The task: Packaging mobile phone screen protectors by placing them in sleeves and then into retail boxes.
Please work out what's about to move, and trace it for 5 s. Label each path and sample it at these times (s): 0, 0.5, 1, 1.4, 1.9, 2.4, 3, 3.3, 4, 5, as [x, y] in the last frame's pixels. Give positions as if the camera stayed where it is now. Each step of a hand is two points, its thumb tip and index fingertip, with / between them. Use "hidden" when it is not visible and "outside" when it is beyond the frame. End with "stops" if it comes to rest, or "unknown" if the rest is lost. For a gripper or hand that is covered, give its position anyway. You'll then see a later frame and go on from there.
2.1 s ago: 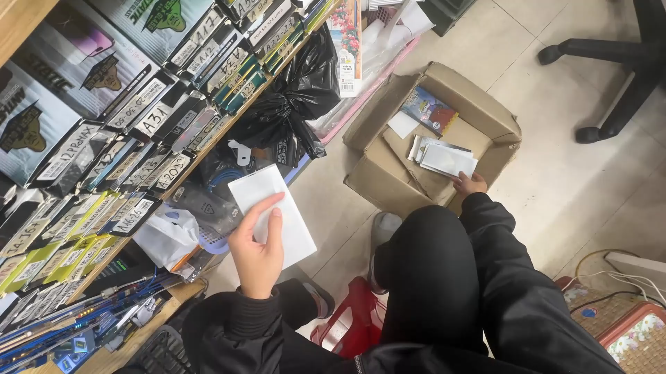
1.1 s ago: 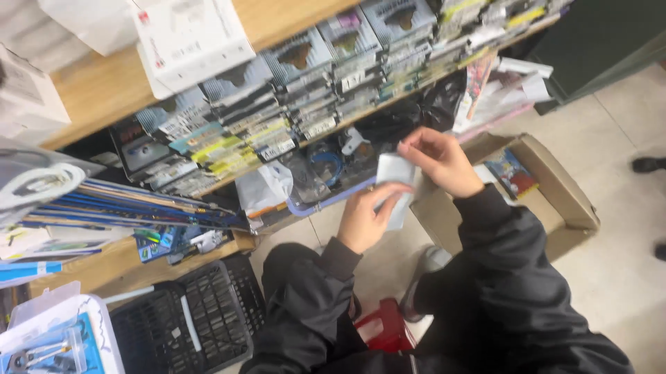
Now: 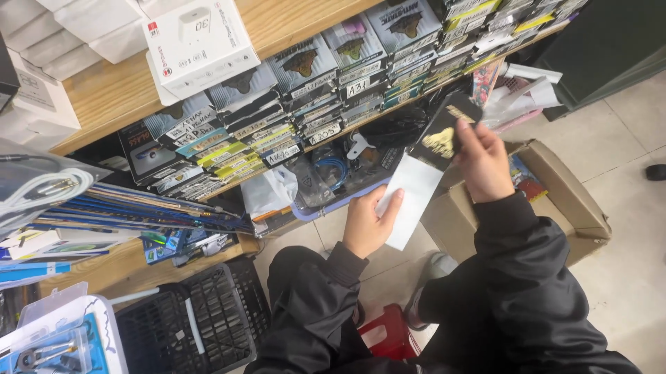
white paper sleeve: [409, 201] [405, 197] [416, 208] [411, 210] [394, 199] [407, 207] [400, 204] [403, 206] [411, 216] [410, 219]
black screen protector with gold logo: [445, 135] [421, 144] [421, 153] [416, 152] [386, 138] [408, 145] [397, 142] [403, 143] [421, 157] [425, 161]
left hand: [405, 186]/[401, 197] [391, 183]/[396, 182] [399, 197]/[404, 205] [393, 195]/[397, 204] [374, 188]/[379, 190] [386, 195]/[390, 194] [382, 188]/[386, 193] [382, 193]/[387, 193] [401, 195]/[404, 201] [401, 198]/[404, 207]
right hand: [459, 122]/[457, 140] [439, 129]/[433, 135] [443, 134]/[428, 130] [443, 134]/[457, 94] [405, 179]/[385, 159] [454, 147]/[417, 129] [408, 178]/[377, 165] [421, 169]/[379, 174] [457, 144]/[430, 114] [474, 132]/[448, 100]

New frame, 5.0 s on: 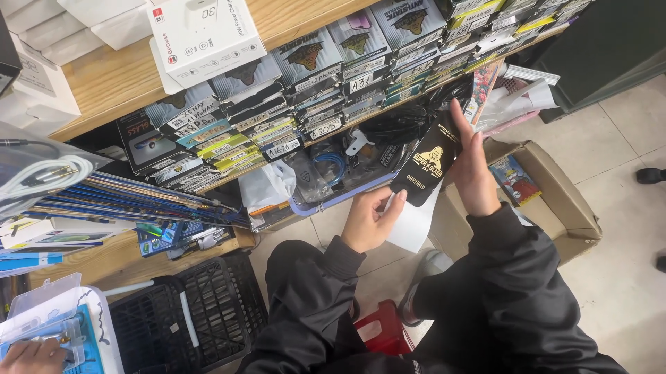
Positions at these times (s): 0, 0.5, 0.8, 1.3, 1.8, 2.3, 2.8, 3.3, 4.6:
white paper sleeve: [413, 216] [403, 207] [405, 207] [410, 211] [393, 193] [406, 207] [405, 206] [403, 204] [410, 213]
black screen protector with gold logo: [430, 159] [409, 145] [412, 145] [421, 151] [380, 129] [409, 142] [407, 141] [404, 139] [422, 151]
left hand: [405, 195]/[407, 205] [385, 189]/[389, 191] [386, 191]/[392, 186] [400, 193]/[402, 195] [368, 184]/[373, 183] [387, 193]/[390, 195] [387, 190]/[391, 192] [384, 188]/[387, 189] [396, 193]/[400, 200]
right hand: [480, 131]/[454, 99] [412, 176]/[380, 169] [427, 167]/[390, 174] [465, 139]/[447, 106] [409, 177]/[375, 173] [479, 139]/[430, 129] [446, 155]/[415, 128] [437, 161]/[387, 168] [453, 152]/[401, 161]

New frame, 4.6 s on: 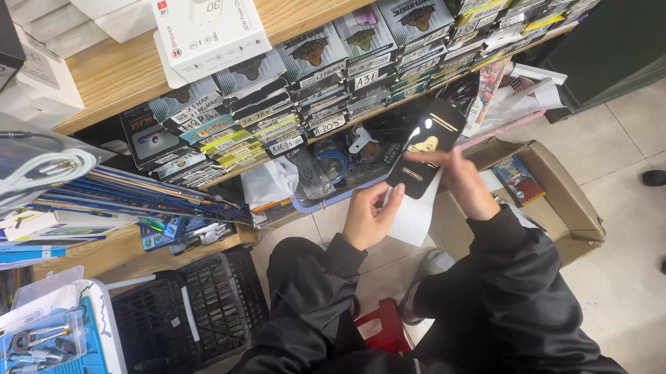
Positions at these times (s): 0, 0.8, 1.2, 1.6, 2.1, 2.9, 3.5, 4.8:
white paper sleeve: [413, 211] [407, 208] [413, 212] [414, 214] [404, 201] [408, 206] [397, 193] [410, 207]
black screen protector with gold logo: [427, 149] [415, 142] [428, 151] [430, 154] [404, 134] [415, 141] [387, 128] [417, 142]
left hand: [399, 191]/[403, 198] [389, 189]/[394, 188] [400, 193]/[406, 194] [406, 194]/[408, 199] [381, 184]/[386, 188] [391, 187]/[394, 194] [374, 179]/[376, 178] [392, 188]/[396, 195]
right hand: [458, 150]/[405, 158] [422, 176]/[389, 170] [461, 146]/[412, 145] [474, 135]/[451, 101] [422, 172]/[384, 173] [457, 150]/[427, 123] [427, 172]/[383, 171] [456, 151]/[400, 163]

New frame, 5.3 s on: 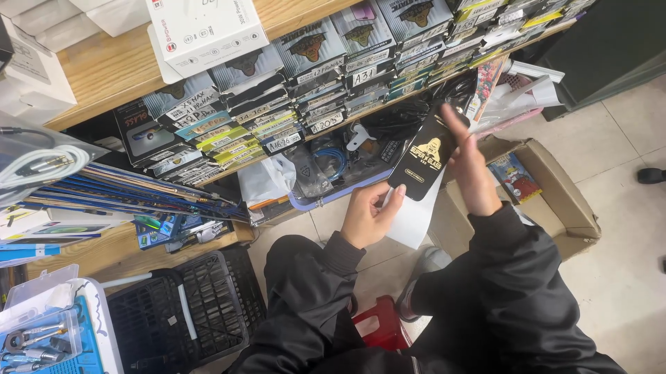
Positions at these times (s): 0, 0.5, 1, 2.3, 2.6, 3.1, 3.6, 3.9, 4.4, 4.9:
white paper sleeve: [413, 213] [406, 206] [415, 216] [412, 214] [402, 201] [412, 211] [401, 201] [397, 193] [404, 203] [411, 210]
black screen protector with gold logo: [429, 152] [415, 138] [433, 156] [428, 153] [401, 135] [424, 148] [401, 134] [390, 130] [405, 136] [420, 145]
left hand: [405, 191]/[409, 197] [390, 184]/[396, 183] [407, 194]/[412, 198] [405, 189]/[404, 205] [383, 181]/[388, 189] [397, 190]/[400, 197] [381, 183]/[386, 190] [373, 180]/[377, 180] [386, 183]/[389, 189] [396, 189]/[399, 194]
right hand: [472, 138]/[445, 107] [422, 175]/[387, 177] [486, 134]/[438, 115] [465, 138]/[445, 103] [418, 175]/[383, 170] [483, 131]/[439, 109] [439, 160]/[401, 147] [418, 175]/[381, 173] [473, 138]/[410, 134] [479, 130]/[455, 96]

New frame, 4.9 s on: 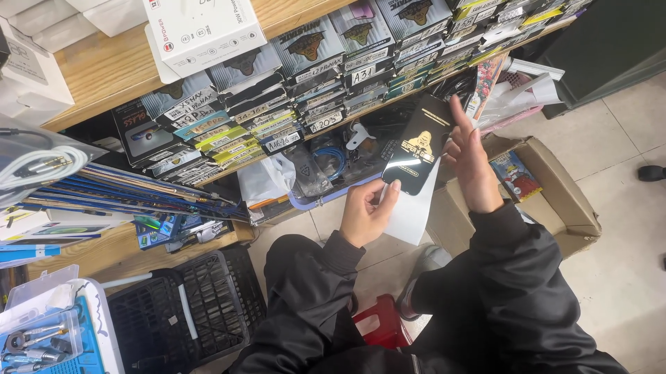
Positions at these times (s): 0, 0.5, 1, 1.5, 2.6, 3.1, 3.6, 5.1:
white paper sleeve: [410, 210] [397, 193] [412, 214] [408, 209] [401, 199] [402, 198] [411, 200] [396, 183]
black screen protector with gold logo: [419, 144] [389, 130] [425, 152] [417, 144] [399, 134] [399, 131] [416, 139] [471, 120]
left hand: [395, 188]/[398, 193] [374, 177]/[379, 183] [402, 189]/[401, 204] [394, 187]/[395, 198] [382, 180]/[384, 189] [380, 179]/[385, 184] [401, 181]/[402, 196] [387, 170]/[387, 171]
right hand: [478, 129]/[454, 95] [418, 170]/[381, 171] [480, 136]/[435, 116] [440, 153]/[403, 137] [416, 172]/[387, 154] [445, 154]/[394, 170] [439, 147]/[478, 94] [472, 130]/[483, 109]

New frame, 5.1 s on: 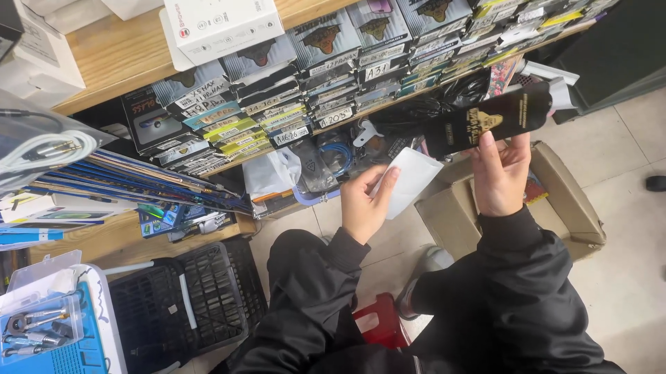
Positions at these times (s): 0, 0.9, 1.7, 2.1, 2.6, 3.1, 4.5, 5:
white paper sleeve: [407, 182] [411, 183] [425, 169] [586, 163] [524, 232] hidden hidden hidden
black screen protector with gold logo: [487, 122] [448, 136] hidden hidden hidden hidden hidden hidden
stack of white sleeved screen protectors: [526, 220] [526, 220] [526, 220] [526, 220] [526, 220] [525, 212] [525, 153] [414, 190]
left hand: [398, 169]/[398, 169] [404, 171]/[402, 170] [398, 174]/[402, 173] [405, 174]/[414, 167] [423, 178]/[428, 170] [429, 181]/[432, 170] [444, 228]/[449, 173] [422, 215]/[457, 205]
right hand: [487, 132]/[500, 110] [451, 140]/[495, 94] [437, 157]/[452, 122] [610, 167]/[625, 155] [533, 242]/[538, 252] [505, 245]/[527, 219] [518, 152]/[544, 102] [433, 168]/[407, 174]

